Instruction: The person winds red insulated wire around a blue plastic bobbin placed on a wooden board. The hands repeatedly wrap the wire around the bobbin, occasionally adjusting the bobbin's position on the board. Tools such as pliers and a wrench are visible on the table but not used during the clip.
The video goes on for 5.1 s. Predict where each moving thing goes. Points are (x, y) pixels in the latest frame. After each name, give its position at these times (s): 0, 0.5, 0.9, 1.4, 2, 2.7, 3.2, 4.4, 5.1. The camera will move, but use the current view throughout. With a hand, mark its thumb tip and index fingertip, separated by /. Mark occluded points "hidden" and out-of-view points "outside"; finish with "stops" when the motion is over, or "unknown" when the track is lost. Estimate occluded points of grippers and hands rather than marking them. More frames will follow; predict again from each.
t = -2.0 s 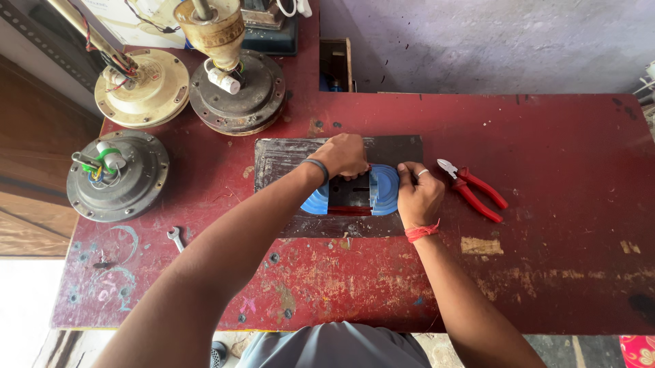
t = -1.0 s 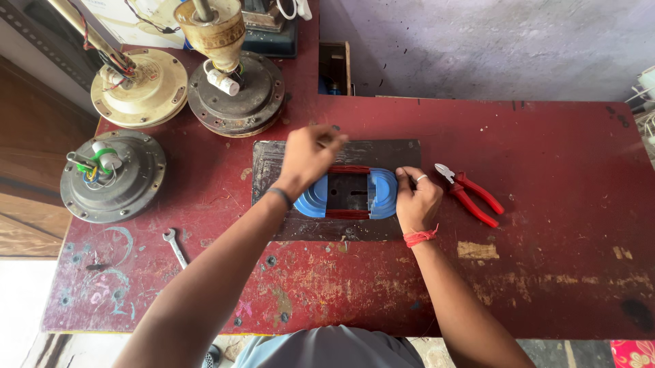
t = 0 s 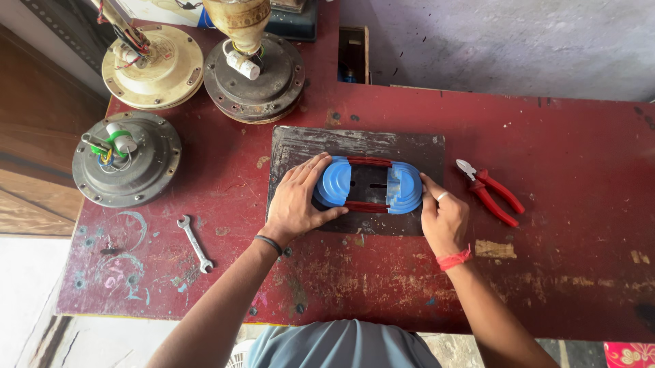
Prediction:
blue plastic bobbin: (367, 185) (372, 185) (367, 185) (368, 187) (363, 203) (362, 208) (360, 209) (362, 214) (368, 194)
dark wooden board: (357, 180) (357, 180) (357, 180) (357, 180) (360, 196) (353, 204) (352, 205) (357, 215) (360, 189)
red insulated wire: (365, 206) (368, 208) (365, 208) (367, 209) (345, 220) (340, 220) (339, 222) (341, 221) (363, 215)
left hand: (346, 213)/(327, 156) (336, 210)/(322, 178) (342, 228)/(324, 219) (344, 219)/(314, 213) (326, 202)/(319, 162) (318, 184)/(320, 166) (314, 178)/(315, 168) (353, 156)/(357, 140) (310, 161)/(290, 135)
right hand: (426, 188)/(423, 176) (384, 228)/(396, 211) (344, 240)/(363, 213) (299, 267)/(318, 228) (329, 265)/(323, 254) (346, 140)/(347, 135) (361, 143)/(366, 140) (389, 192)/(391, 190) (420, 189)/(418, 180)

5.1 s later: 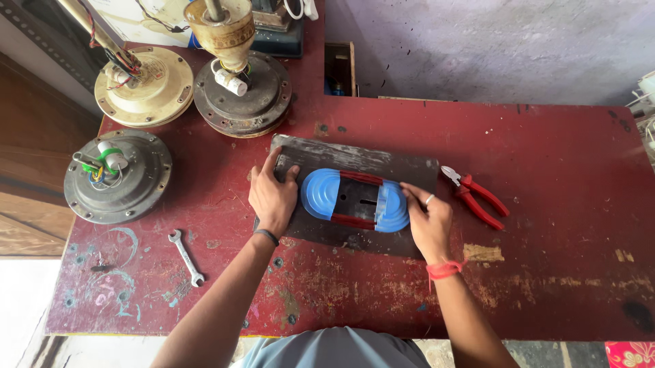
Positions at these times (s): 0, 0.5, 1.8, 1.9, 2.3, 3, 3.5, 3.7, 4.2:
blue plastic bobbin: (356, 200) (354, 194) (362, 190) (362, 190) (363, 189) (356, 191) stops
red insulated wire: (353, 221) (354, 214) (365, 212) (365, 212) (365, 211) (362, 212) stops
left hand: (298, 170)/(277, 147) (315, 151)/(325, 132) (347, 216)/(339, 173) (346, 216)/(339, 172) (345, 216)/(339, 170) (310, 202)/(305, 199) (326, 227)/(319, 219) (331, 225)/(310, 209) (337, 229)/(313, 197)
right hand: (406, 193)/(404, 183) (406, 178)/(404, 175) (407, 168)/(410, 173) (409, 174)/(412, 178) (403, 207)/(406, 206) (389, 219)/(395, 204) (342, 247)/(347, 226) (316, 265)/(318, 241) (312, 262)/(313, 233)

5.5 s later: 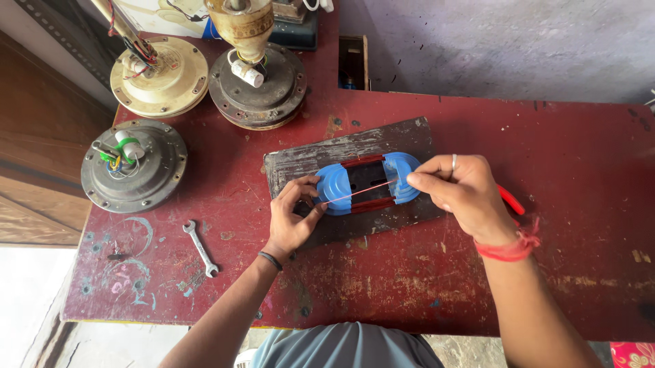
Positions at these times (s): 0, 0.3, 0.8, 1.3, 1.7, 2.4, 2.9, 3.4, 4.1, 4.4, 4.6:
red insulated wire: (363, 191) (351, 176) (372, 207) (373, 207) (371, 208) (368, 212) (364, 215) (364, 217) (366, 218) (366, 218) (367, 212)
left hand: (323, 205)/(314, 193) (317, 197)/(311, 193) (315, 187)/(309, 183) (317, 182)/(303, 171) (317, 175)/(304, 171) (321, 175)/(314, 175) (317, 177)/(317, 172) (316, 192)/(323, 169) (352, 217)/(332, 165) (343, 216)/(330, 174) (344, 212)/(328, 174)
right hand: (415, 180)/(413, 184) (391, 158)/(395, 157) (384, 149)/(392, 149) (387, 152)/(395, 157) (387, 154)/(399, 164) (397, 159)/(402, 167) (410, 169)/(406, 167) (420, 177)/(420, 177) (426, 196)/(424, 194) (420, 212)/(420, 207) (419, 206)/(421, 195)

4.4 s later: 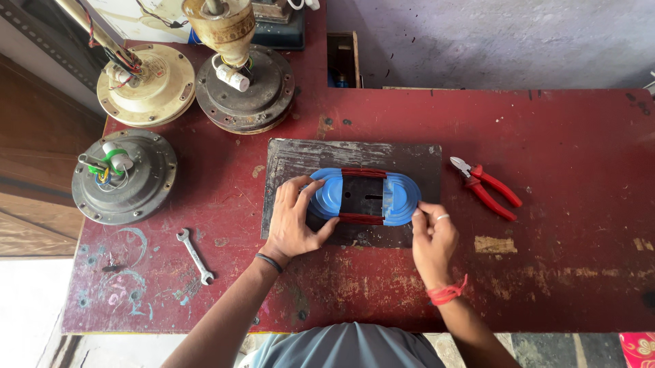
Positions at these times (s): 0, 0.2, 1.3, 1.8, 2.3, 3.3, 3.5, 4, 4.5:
blue plastic bobbin: (363, 196) (362, 191) (359, 183) stops
dark wooden board: (353, 192) (350, 189) (348, 182) stops
red insulated wire: (360, 219) (362, 213) (362, 205) (361, 205) (362, 205) (360, 183) (355, 167) (360, 205) (365, 201)
left hand: (336, 220)/(320, 178) (336, 216)/(318, 178) (339, 219)/(317, 207) (350, 222)/(316, 207) (342, 216)/(316, 206) (330, 211)/(315, 214) (328, 210)/(314, 213) (312, 192)/(305, 200) (307, 182)/(307, 193)
right hand: (414, 211)/(415, 205) (414, 204)/(415, 193) (351, 232)/(363, 211) (313, 264)/(325, 234) (312, 269)/(311, 240) (410, 166)/(406, 161) (398, 133)/(397, 128) (391, 129)/(394, 123) (390, 144)/(393, 141)

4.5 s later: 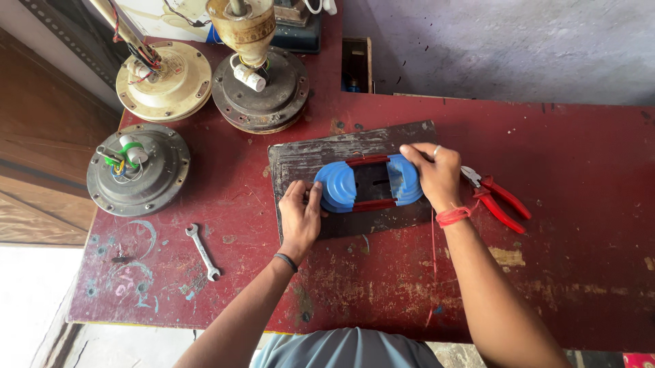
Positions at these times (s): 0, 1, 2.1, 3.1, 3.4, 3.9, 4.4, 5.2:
red insulated wire: (375, 204) (369, 213) (374, 213) (370, 210) (371, 213) (372, 214) (365, 219) (357, 169)
left hand: (319, 182)/(318, 193) (318, 185)/(312, 186) (361, 213)/(339, 166) (325, 212)/(319, 197) (345, 220)/(325, 197) (352, 217)/(324, 197) (335, 212)/(319, 197) (320, 202)/(313, 192)
right hand: (403, 148)/(406, 146) (417, 164)/(418, 166) (424, 215)/(427, 200) (354, 243)/(379, 211) (334, 258)/(367, 220) (303, 274)/(325, 225) (388, 250)/(373, 252) (382, 152)/(383, 144)

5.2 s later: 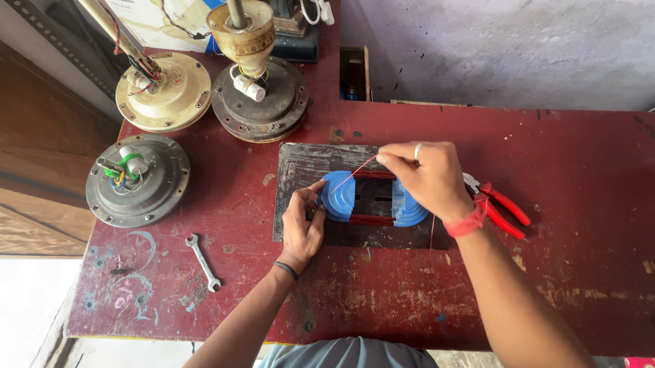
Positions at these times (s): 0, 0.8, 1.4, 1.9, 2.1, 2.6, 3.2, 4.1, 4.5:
red insulated wire: (356, 174) (370, 223) (366, 228) (371, 225) stops
left hand: (320, 207)/(313, 197) (312, 191)/(298, 177) (319, 194)/(313, 189) (340, 223)/(331, 177) (359, 235)/(341, 165) (362, 226)/(350, 170) (391, 173)/(387, 175) (389, 171)/(388, 169) (331, 170)/(336, 165)
right hand: (381, 157)/(382, 149) (378, 154)/(386, 153) (419, 187)/(416, 181) (427, 182)/(426, 178) (424, 183)/(421, 180) (429, 185)/(424, 183) (430, 183)/(426, 183) (429, 179)/(426, 179) (429, 179)/(426, 177)

